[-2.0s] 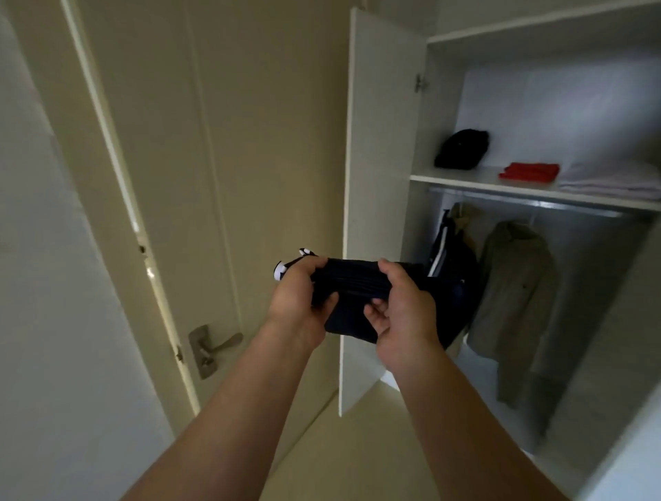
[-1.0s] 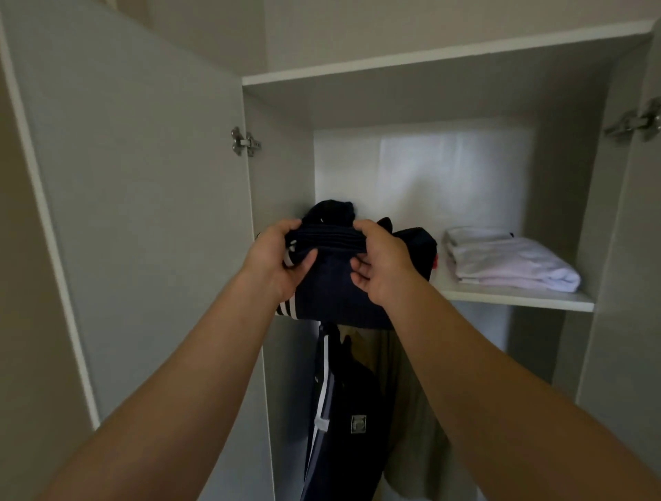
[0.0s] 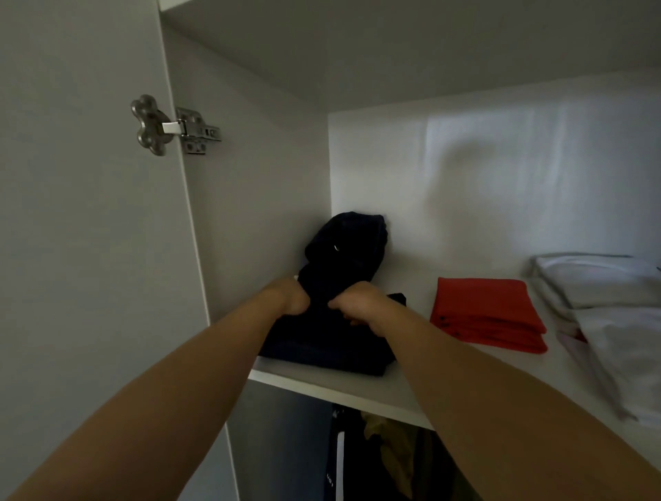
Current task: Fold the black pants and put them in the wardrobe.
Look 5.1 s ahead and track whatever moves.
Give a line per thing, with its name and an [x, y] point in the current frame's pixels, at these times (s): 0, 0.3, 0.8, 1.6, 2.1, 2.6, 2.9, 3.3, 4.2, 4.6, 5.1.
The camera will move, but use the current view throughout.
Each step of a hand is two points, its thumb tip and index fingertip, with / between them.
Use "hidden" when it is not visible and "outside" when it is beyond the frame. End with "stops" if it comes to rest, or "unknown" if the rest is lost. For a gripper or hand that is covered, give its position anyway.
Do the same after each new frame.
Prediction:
folded navy garment with white striped trim: [325, 339] [327, 336] [280, 345] hidden hidden hidden hidden hidden hidden hidden hidden
left hand: [302, 299]/[296, 298] [307, 298]/[301, 295] [419, 328]/[424, 346] unknown
right hand: [328, 307]/[334, 308] [345, 299]/[341, 305] [503, 348]/[476, 354] unknown

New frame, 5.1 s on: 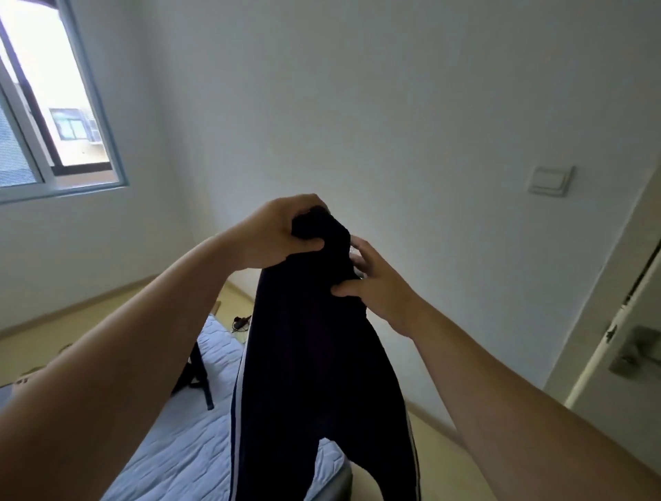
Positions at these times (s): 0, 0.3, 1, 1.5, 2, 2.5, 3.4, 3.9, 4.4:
black pants with white side stripes: [315, 362] [361, 366] [348, 334] [368, 349] [365, 340] [361, 349] [381, 352] [355, 341] [338, 346]
left hand: [317, 243]/[328, 223] [341, 228]/[343, 216] [314, 238]/[316, 220] [325, 251]/[313, 245] [324, 247]/[310, 231] [318, 253]/[308, 237] [397, 249]/[385, 222] [338, 239]/[350, 222] [308, 271]/[316, 251]
right hand: [335, 291]/[332, 248] [344, 278]/[352, 260] [386, 266]/[402, 268] [411, 271]/[454, 281] [429, 243]/[459, 254] [433, 263]/[448, 270] [405, 218]/[388, 225] [392, 255]/[406, 240] [344, 259]/[341, 245]

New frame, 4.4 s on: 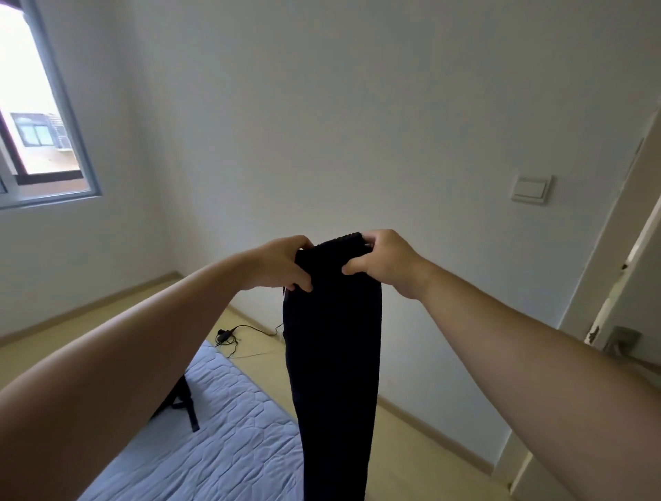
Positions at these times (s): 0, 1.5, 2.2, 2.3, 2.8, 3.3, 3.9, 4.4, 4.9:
black pants with white side stripes: [336, 362] [193, 261] outside outside outside [230, 489] outside stops
left hand: [306, 287]/[314, 265] [179, 227]/[179, 214] outside outside outside [225, 448]/[225, 436] [230, 448]/[228, 436] [233, 444]/[230, 433] [228, 456]/[231, 433]
right hand: [344, 274]/[341, 259] [208, 225]/[204, 221] outside outside outside [246, 437]/[252, 425] [250, 444]/[247, 425] [248, 447]/[248, 431] [246, 448]/[250, 439]

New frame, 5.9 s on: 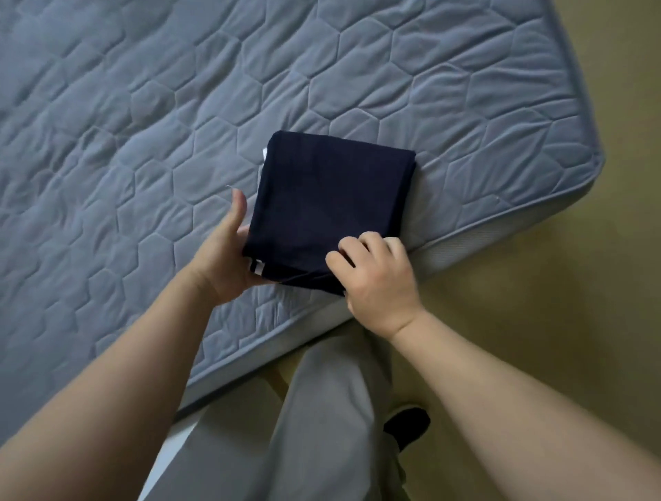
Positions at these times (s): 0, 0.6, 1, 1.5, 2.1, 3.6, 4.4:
black pants with white side stripes: [330, 207] [333, 225] [361, 226] hidden hidden hidden hidden
left hand: [243, 190]/[291, 215] [302, 264]/[299, 263] [327, 223]/[309, 227] unknown
right hand: [368, 259]/[346, 262] [343, 270]/[383, 272] [392, 250]/[396, 257] unknown

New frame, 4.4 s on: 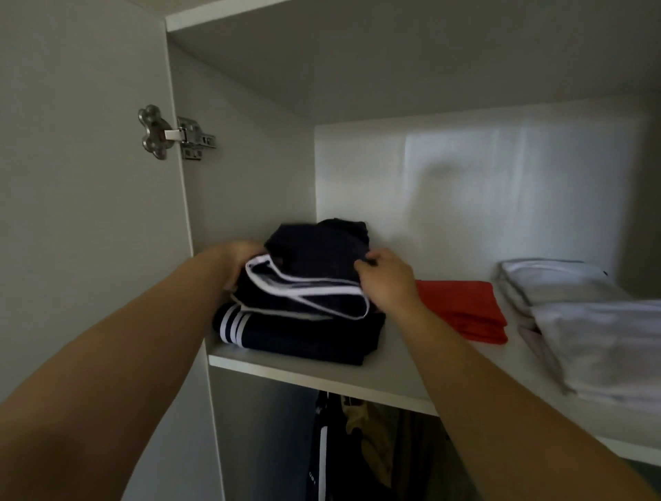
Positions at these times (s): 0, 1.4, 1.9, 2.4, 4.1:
black pants with white side stripes: [310, 269] [310, 315] stops
folded white garment with red trim: [604, 349] [604, 349] outside [626, 348] [592, 275]
left hand: [273, 263]/[273, 271] [506, 309]/[495, 317] [595, 353]/[572, 344] [559, 312]/[559, 324] [426, 278]/[416, 278]
right hand: [356, 261]/[361, 261] [576, 279]/[577, 281] outside outside [483, 288]/[491, 299]

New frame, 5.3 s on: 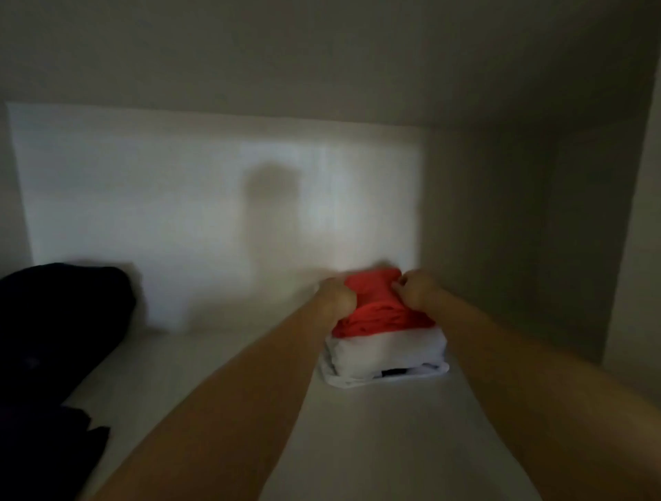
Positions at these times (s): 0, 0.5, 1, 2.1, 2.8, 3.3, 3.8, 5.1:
folded red garment: [377, 305] [368, 305] [342, 341] [324, 347] [327, 336] [331, 361] [311, 345] [319, 325]
folded white garment with red trim: [384, 349] [386, 353] [321, 472] [334, 490] [318, 430] [321, 434] [335, 438] [327, 384]
folded white garment with black trim: [387, 374] [388, 376] outside outside [346, 480] [361, 466] [348, 472] [354, 434]
left hand: [351, 290]/[348, 280] [351, 290]/[334, 285] [319, 337]/[317, 340] [289, 404]/[215, 371] [298, 313]/[289, 292] [305, 349]/[292, 345] outside/[281, 495] outside
right hand: [395, 275]/[404, 281] [385, 286]/[385, 301] [367, 334]/[376, 367] [379, 347]/[393, 348] [364, 298]/[368, 300] [354, 348]/[354, 358] outside outside

